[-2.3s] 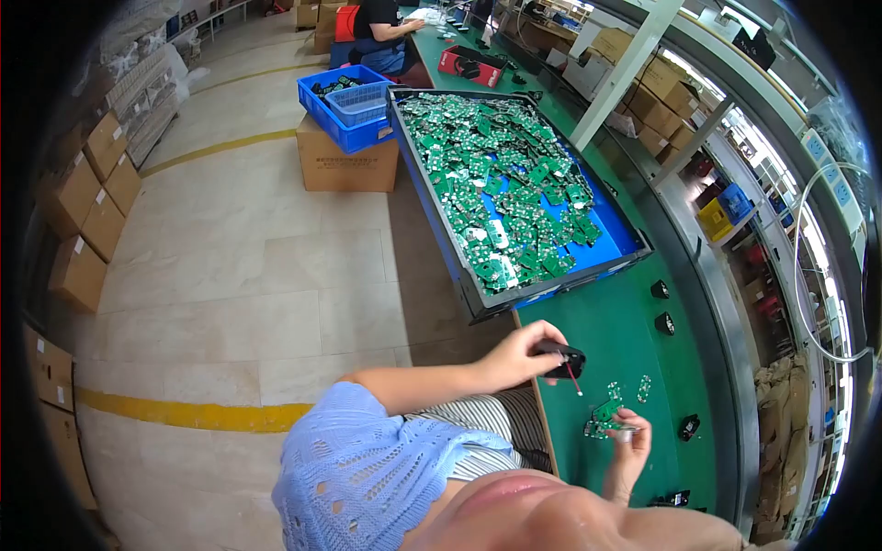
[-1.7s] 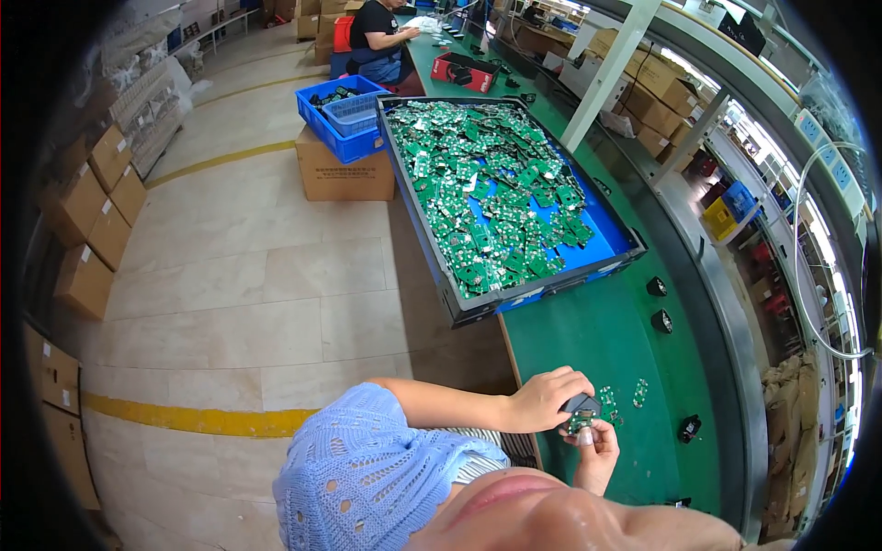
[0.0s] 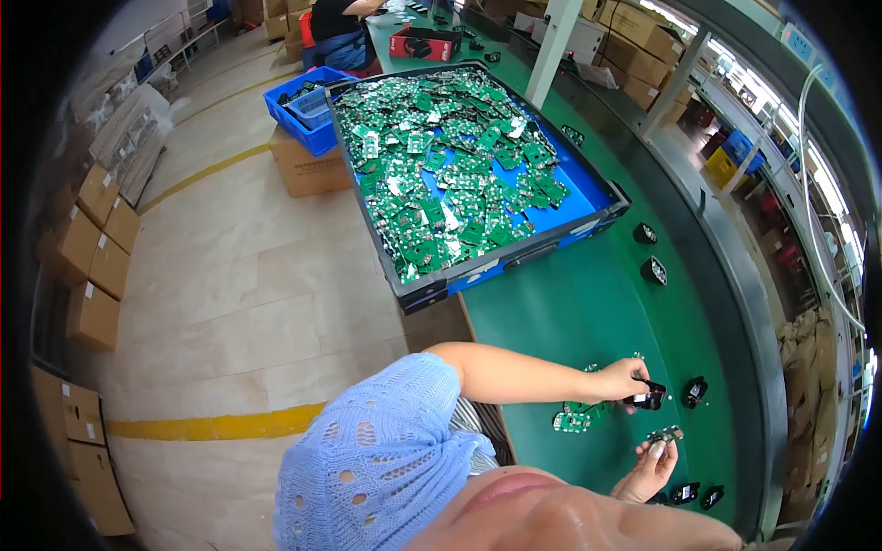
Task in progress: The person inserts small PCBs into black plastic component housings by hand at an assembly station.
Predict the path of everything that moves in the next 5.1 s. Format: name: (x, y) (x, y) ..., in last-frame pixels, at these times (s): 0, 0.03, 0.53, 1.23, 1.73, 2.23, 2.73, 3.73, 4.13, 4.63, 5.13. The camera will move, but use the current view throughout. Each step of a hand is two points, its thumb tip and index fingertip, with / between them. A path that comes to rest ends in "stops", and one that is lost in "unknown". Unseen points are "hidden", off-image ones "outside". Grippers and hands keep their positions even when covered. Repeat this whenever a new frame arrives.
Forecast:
black plastic housing: (645, 395) (645, 395) (649, 406) (662, 232) (653, 411) (647, 387) (632, 407) (631, 409) (642, 426) (634, 432) (645, 428)
small green circuit board: (663, 435) (664, 434) (654, 429) (648, 424) (657, 426) (648, 426) (658, 428) (653, 420) (641, 432) stops
left hand: (650, 387)/(647, 382) (647, 387)/(644, 382) (649, 397)/(650, 394) (651, 230)/(646, 223) (654, 409)/(652, 400) (648, 388)/(645, 388) (633, 404)/(645, 394) (634, 412)/(649, 401) (643, 431)/(651, 418) (635, 440)/(641, 426) (644, 431)/(657, 426)
right hand: (663, 442)/(664, 436) (662, 442)/(664, 436) (653, 441)/(658, 434) (648, 433)/(653, 427) (653, 431)/(654, 427) (646, 438)/(652, 428) (656, 446)/(663, 447) (653, 440)/(659, 439) (643, 444)/(654, 440) (652, 440)/(652, 435) (657, 434)/(653, 431)

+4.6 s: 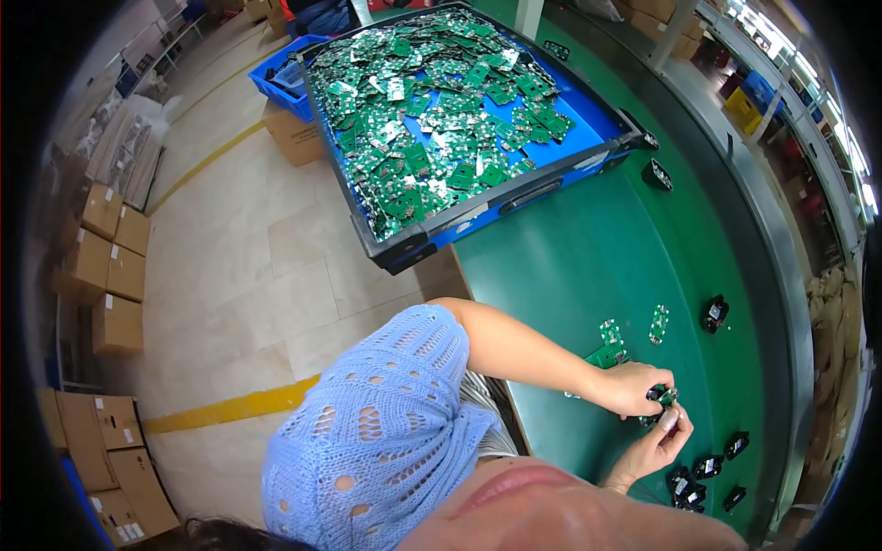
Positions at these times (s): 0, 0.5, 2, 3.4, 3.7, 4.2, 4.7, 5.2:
black plastic housing: (656, 399) (668, 396) (626, 397) (660, 392) (663, 387) (666, 389) stops
left hand: (657, 409)/(664, 393) (666, 400)/(682, 394) (626, 405)/(633, 399) (658, 396)/(677, 382) (661, 393)/(679, 380) (658, 393)/(686, 383) (658, 391)/(690, 383) (659, 396)/(690, 389)
right hand: (675, 411)/(676, 404) (681, 403)/(677, 399) (634, 405)/(635, 412) (667, 411)/(674, 412) (668, 412)/(677, 413) (661, 409)/(670, 411) stops

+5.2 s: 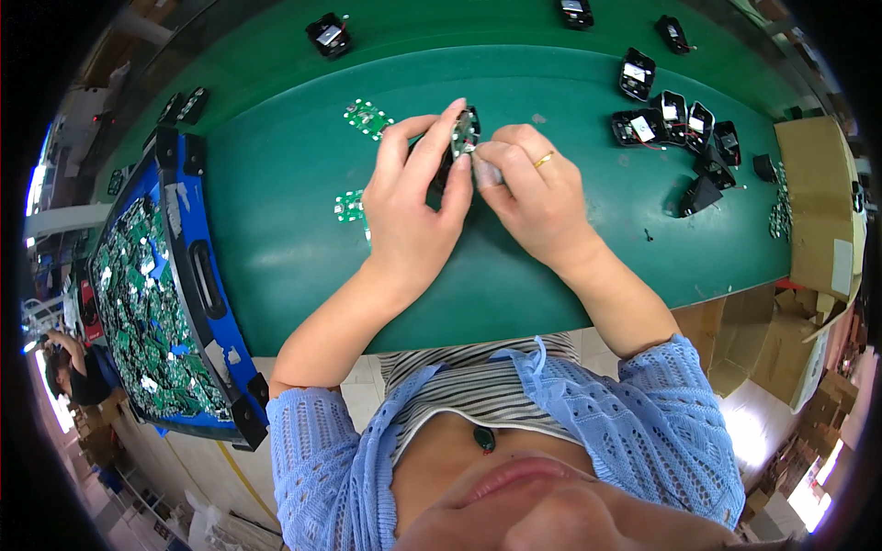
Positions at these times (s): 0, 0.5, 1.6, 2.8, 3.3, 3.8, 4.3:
black plastic housing: (459, 142) (426, 135) (489, 139) (469, 168) (454, 159) (441, 155) (449, 159)
small green circuit board: (466, 134) (437, 125) (491, 115) (476, 151) (478, 133) (477, 142) (474, 146)
left hand: (463, 158)/(466, 108) (434, 135)/(430, 100) (479, 133)/(474, 96) (476, 164)/(469, 117) (458, 168)/(448, 112) (445, 153)/(443, 125) (438, 148)/(454, 134)
right hand: (484, 165)/(493, 155) (457, 150)/(473, 146) (500, 116)/(508, 114) (485, 141)/(480, 129) (479, 160)/(493, 117) (504, 140)/(505, 115) (509, 137)/(501, 124)

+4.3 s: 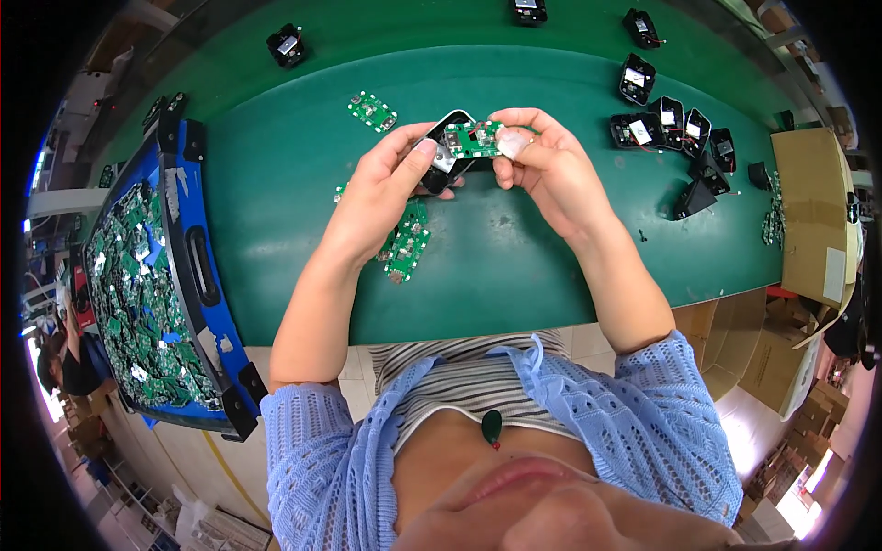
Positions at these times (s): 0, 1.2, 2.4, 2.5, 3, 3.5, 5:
black plastic housing: (445, 152) (440, 154) (466, 151) (473, 151) (463, 146) (454, 120) outside
small green circuit board: (470, 141) (449, 181) (481, 139) (474, 142) (461, 143) (454, 116) hidden
black plastic housing: (287, 45) (287, 45) (287, 45) (287, 45) (287, 45) (287, 45) (401, 315)
left hand: (435, 141)/(451, 128) (439, 142)/(432, 143) (467, 159)/(452, 127) (461, 158)/(453, 129) (455, 151)/(444, 127) (449, 115)/(439, 102) (396, 335)/(372, 336)
right hand: (504, 133)/(497, 120) (469, 181)/(463, 168) (484, 148)/(495, 140) (482, 153)/(494, 146) (473, 159)/(476, 141) (461, 132)/(459, 90) outside

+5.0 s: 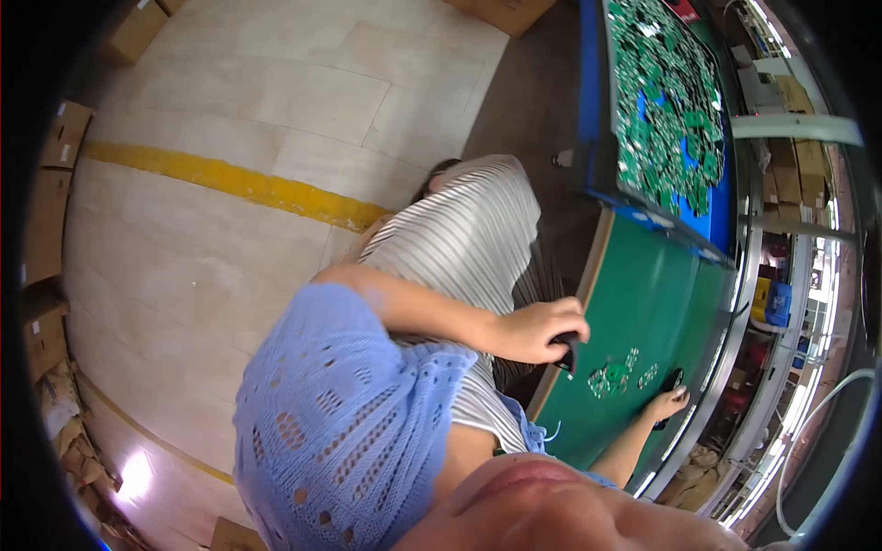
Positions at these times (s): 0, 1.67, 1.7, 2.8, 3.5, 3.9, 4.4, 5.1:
black plastic housing: (671, 386) hidden hidden hidden hidden hidden (695, 341) (695, 341)
black plastic housing: (565, 350) (463, 126) (470, 125) (483, 111) (484, 124) (505, 141) (488, 193) hidden
left hand: (563, 347)/(580, 338) (475, 137)/(469, 134) (472, 138)/(465, 134) (481, 128)/(476, 128) (482, 139)/(477, 139) (503, 152)/(497, 152) (487, 191)/(481, 190) (476, 264)/(476, 256)
right hand: (685, 382)/(689, 390) (463, 19)/(467, 16) (465, 9)/(469, 9) outside outside (439, 49)/(447, 34) (467, 198)/(469, 182) (575, 399)/(586, 381)

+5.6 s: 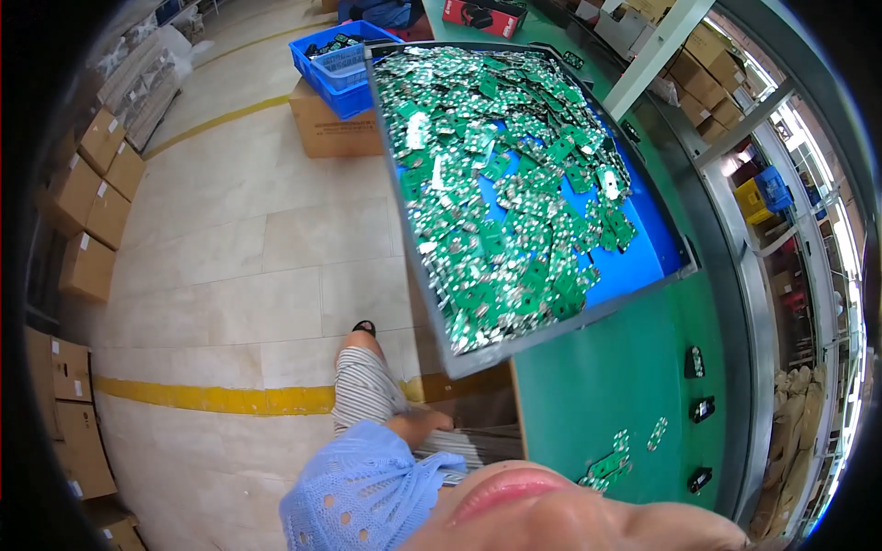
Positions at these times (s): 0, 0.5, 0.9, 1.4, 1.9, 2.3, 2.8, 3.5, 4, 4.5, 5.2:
black plastic housing: hidden hidden (471, 425) (611, 414) (650, 360) (648, 378) (670, 407) (650, 470) (667, 410) (649, 447) (648, 428)
black plastic housing: (703, 409) (703, 409) (703, 409) (700, 382) (702, 445) (699, 486) stops
small green circuit board: (657, 434) (657, 434) (657, 434) (657, 434) (657, 434) (657, 434) (657, 434) (657, 434) (657, 434) (657, 434) (644, 455)
left hand: (449, 421)/(446, 407) (496, 428)/(498, 416) (474, 427)/(486, 412) (618, 410)/(618, 404) (658, 365)/(653, 357) (657, 377)/(656, 372) (675, 409)/(674, 401) (641, 473)/(665, 457) (669, 404)/(676, 399) (649, 437)/(657, 434) (654, 425)/(652, 421)
right hand: (570, 501)/(565, 495) (567, 504)/(565, 495) (597, 485)/(606, 473) (689, 374)/(707, 375) (698, 480)/(706, 480) unknown

